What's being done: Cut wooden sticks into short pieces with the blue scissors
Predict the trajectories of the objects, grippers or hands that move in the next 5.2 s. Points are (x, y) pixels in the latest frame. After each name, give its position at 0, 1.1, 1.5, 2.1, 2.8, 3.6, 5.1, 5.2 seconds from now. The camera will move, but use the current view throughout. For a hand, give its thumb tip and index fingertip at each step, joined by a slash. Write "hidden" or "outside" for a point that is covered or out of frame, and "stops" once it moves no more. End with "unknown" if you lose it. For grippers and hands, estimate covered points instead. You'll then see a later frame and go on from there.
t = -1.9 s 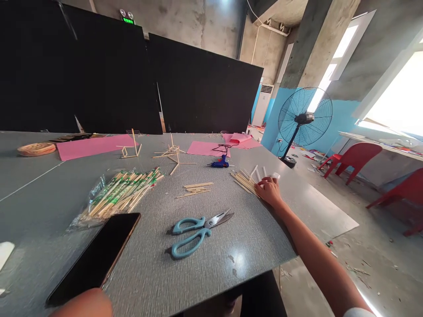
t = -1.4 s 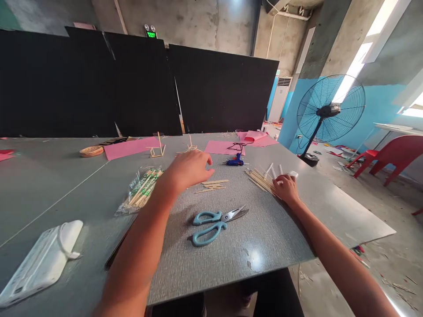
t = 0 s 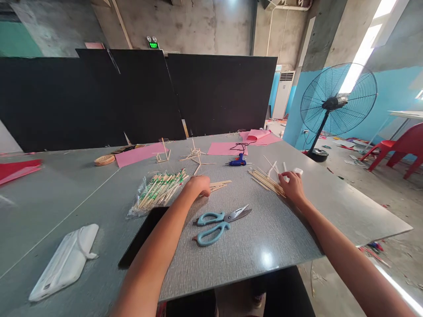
short wooden stick: (213, 187) (214, 191) (215, 195) (219, 188) (219, 201) (215, 202) stops
long wooden stick: hidden (280, 172) (261, 178) (221, 192) (223, 206) (221, 211) stops

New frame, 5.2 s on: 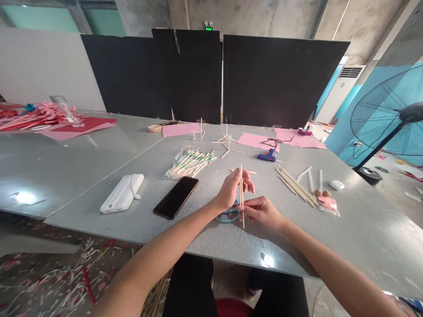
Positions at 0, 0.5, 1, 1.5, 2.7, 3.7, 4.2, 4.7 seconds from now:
short wooden stick: (241, 186) (241, 186) (240, 185) (240, 186) (240, 198) (238, 198) (238, 193) (237, 194)
left hand: (243, 167)/(248, 179) (244, 167)/(250, 177) (242, 166)/(250, 176) (243, 166)/(250, 175) (238, 161)/(235, 179) (231, 162)/(230, 176) (224, 161)/(225, 174) (223, 168)/(226, 176)
right hand: (239, 208)/(239, 219) (239, 206)/(239, 218) (239, 207)/(238, 217) (239, 207)/(237, 217) (236, 208)/(244, 219) (242, 210)/(240, 211) (246, 203)/(240, 199) (247, 203)/(241, 203)

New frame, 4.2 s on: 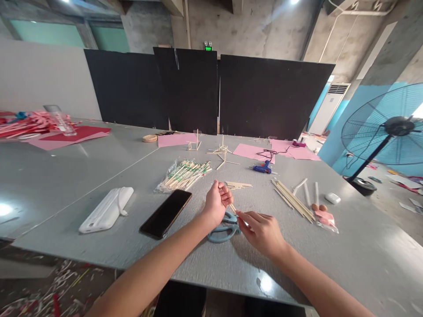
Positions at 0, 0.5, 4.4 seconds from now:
long wooden stick: (234, 210) (234, 210) (264, 206)
left hand: (218, 175)/(219, 188) (218, 181)/(220, 190) (248, 160)/(241, 161)
right hand: (240, 220)/(234, 215) (242, 219)/(235, 219) (266, 194)/(260, 208)

